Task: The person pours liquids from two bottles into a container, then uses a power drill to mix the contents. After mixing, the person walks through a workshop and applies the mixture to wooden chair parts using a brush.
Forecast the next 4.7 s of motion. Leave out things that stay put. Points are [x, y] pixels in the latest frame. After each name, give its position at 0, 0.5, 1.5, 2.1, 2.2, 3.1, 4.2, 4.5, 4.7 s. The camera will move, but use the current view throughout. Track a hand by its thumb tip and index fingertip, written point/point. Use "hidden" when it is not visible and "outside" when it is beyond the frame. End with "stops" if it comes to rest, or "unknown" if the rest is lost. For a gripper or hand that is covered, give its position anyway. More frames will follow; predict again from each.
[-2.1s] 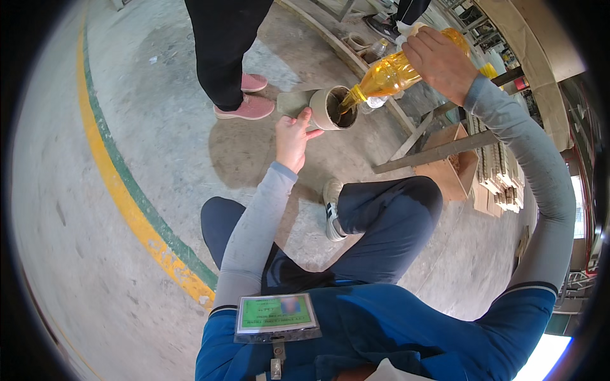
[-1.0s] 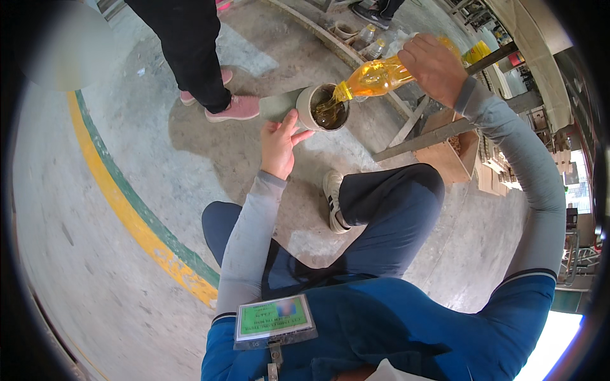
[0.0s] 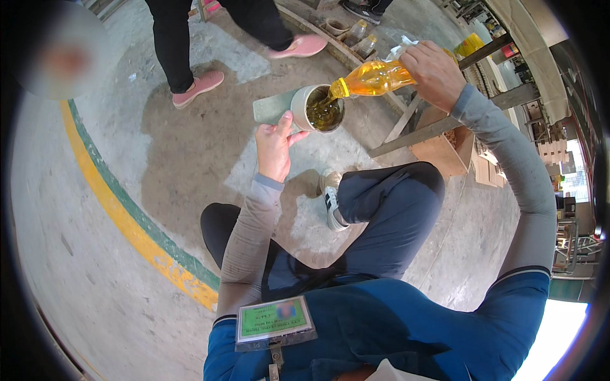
white mixing cup with flat green plate: [316, 109] [316, 112] [317, 118] [320, 115] [320, 114] [303, 122] [250, 169] stops
plastic bottle of yellow liquid: [389, 75] [387, 85] [388, 94] [381, 104] [379, 105] [355, 127] [379, 107] [382, 103] [382, 102]
left hand: [289, 113]/[294, 111] [288, 116]/[294, 112] [297, 118]/[299, 119] [301, 119]/[306, 119] [302, 116]/[308, 117] [284, 125]/[287, 142] [236, 178]/[236, 172] stops
right hand: [410, 67]/[408, 63] [406, 79]/[407, 73] [403, 90]/[398, 79] [406, 111]/[397, 92] [401, 114]/[393, 93] [362, 148]/[352, 128] [371, 106]/[383, 109] [375, 100]/[388, 106] [374, 101]/[389, 107]

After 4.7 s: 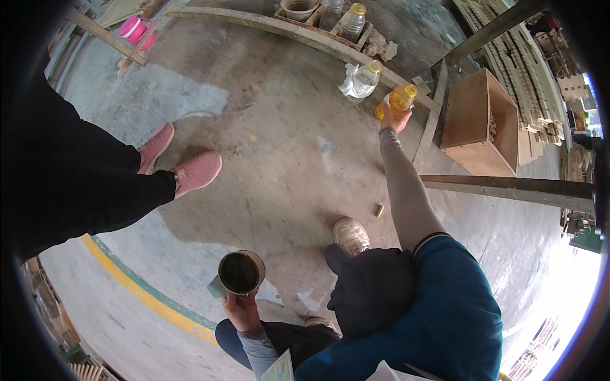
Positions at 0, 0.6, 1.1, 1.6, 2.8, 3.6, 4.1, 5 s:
white mixing cup with flat green plate: [241, 272] [244, 266] [245, 268] [245, 265] [262, 267] [279, 298] [276, 309] [282, 320]
clear plastic bottle with white wrap: [361, 81] [361, 81] [362, 80] [356, 73] [440, 267] [513, 327] outside hidden
left hand: [230, 290]/[227, 279] [231, 285]/[229, 272] [231, 286]/[228, 272] [232, 283]/[233, 270] [231, 291]/[227, 269] [236, 313]/[242, 302] [232, 319]/[234, 306] [237, 322]/[241, 319]
right hand: [384, 101]/[406, 103] [340, 107]/[379, 101] [344, 85]/[374, 83] [344, 87]/[368, 76] [419, 213]/[454, 193] [517, 208]/[566, 230] unknown

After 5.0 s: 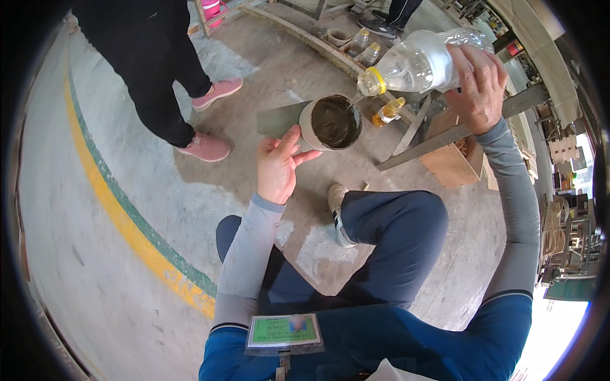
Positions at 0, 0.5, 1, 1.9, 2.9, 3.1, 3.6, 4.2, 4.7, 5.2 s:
white mixing cup with flat green plate: [329, 124] [325, 128] [323, 130] [328, 133] [320, 136] [319, 137] [321, 133] [323, 131] [324, 129] [333, 118]
clear plastic bottle with white wrap: [429, 61] [427, 61] [429, 60] [432, 68] [425, 66] [424, 68] [425, 71] [430, 71] [426, 70] [417, 87]
left hand: [297, 128]/[300, 128] [293, 133]/[299, 135] [291, 137]/[293, 136] [295, 139]/[299, 138] [291, 144]/[287, 147] [288, 144]/[285, 147] [287, 140]/[294, 140] [291, 137]/[296, 131] [293, 136]/[298, 131] [298, 124]/[306, 124]
right hand: [455, 81]/[449, 47] [453, 80]/[446, 46] [458, 81]/[448, 45] [461, 85]/[450, 52] [457, 83]/[447, 50] [456, 83]/[446, 52] [455, 85]/[447, 57] [461, 88]/[452, 57] [454, 85]/[449, 59] [439, 106]/[438, 78]

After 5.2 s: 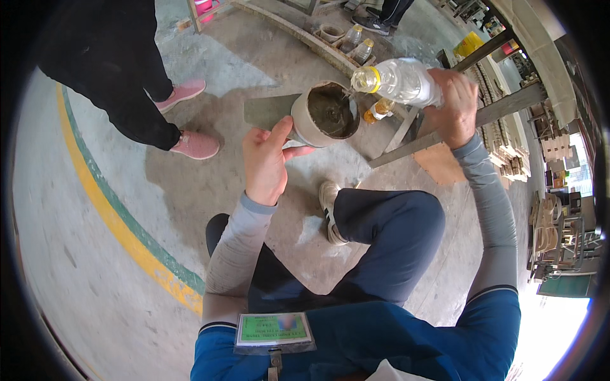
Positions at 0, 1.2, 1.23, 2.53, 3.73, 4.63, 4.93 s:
white mixing cup with flat green plate: [324, 114] [316, 96] [316, 95] [266, 146] [179, 228] hidden hidden
clear plastic bottle with white wrap: [412, 83] [412, 84] [411, 84] [367, 103] [356, 88] stops
left hand: [287, 121]/[295, 121] [271, 83]/[267, 68] [271, 81]/[268, 68] [239, 156]/[232, 140] [163, 248]/[161, 229] unknown
right hand: [434, 102]/[434, 74] [423, 102]/[429, 71] [423, 102]/[429, 71] [359, 112]/[373, 106] [366, 79]/[342, 83] [510, 157]/[485, 142] [571, 148]/[561, 140]

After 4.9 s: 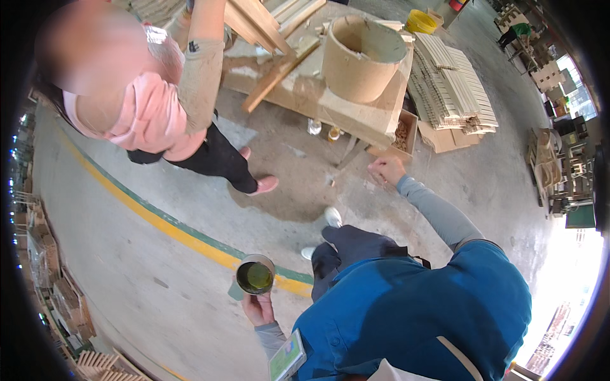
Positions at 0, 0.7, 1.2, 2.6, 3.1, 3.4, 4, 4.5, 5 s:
white mixing cup with flat green plate: [254, 274] [303, 203] [342, 200] [440, 156] [490, 128] [521, 138] [533, 117] [532, 89] [523, 61]
left hand: [245, 289]/[244, 277] [287, 219]/[293, 206] [314, 199]/[320, 191] [437, 158]/[435, 157] [489, 126]/[487, 124] [520, 135]/[519, 135] [532, 112]/[532, 114] [531, 86]/[531, 87] [523, 58]/[522, 59]
right hand: [374, 169]/[372, 164] [382, 154]/[379, 140] [360, 203]/[363, 179] [491, 228]/[489, 224] [509, 255]/[507, 254] [524, 233]/[521, 233] [533, 179]/[532, 180] [537, 149]/[536, 150] [526, 98]/[526, 98]

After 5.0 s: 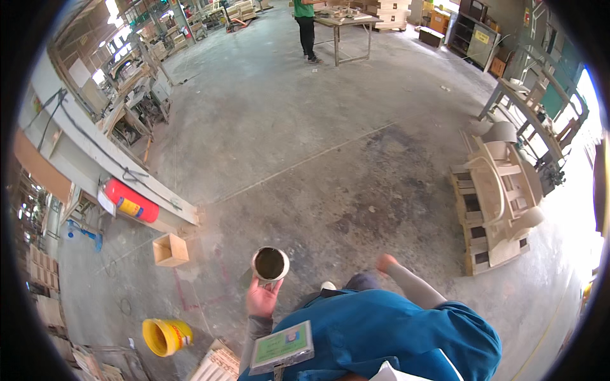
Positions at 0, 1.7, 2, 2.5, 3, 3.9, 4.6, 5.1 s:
white mixing cup with flat green plate: [270, 265] [199, 64] [195, 58] [190, 48] [183, 47] [184, 38] [191, 32] [189, 31]
left hand: [255, 276]/[261, 266] [194, 67]/[197, 66] [187, 62]/[191, 61] [185, 51]/[188, 50] [180, 49]/[181, 49] [185, 38]/[185, 39] [191, 32]/[191, 33] [190, 31]/[190, 31]
right hand: [379, 272]/[380, 272] [241, 63]/[243, 65] [220, 60]/[222, 61] [238, 56]/[240, 57] [199, 50]/[200, 51] [197, 41]/[198, 42] [215, 38]/[215, 39] [201, 33]/[202, 34]

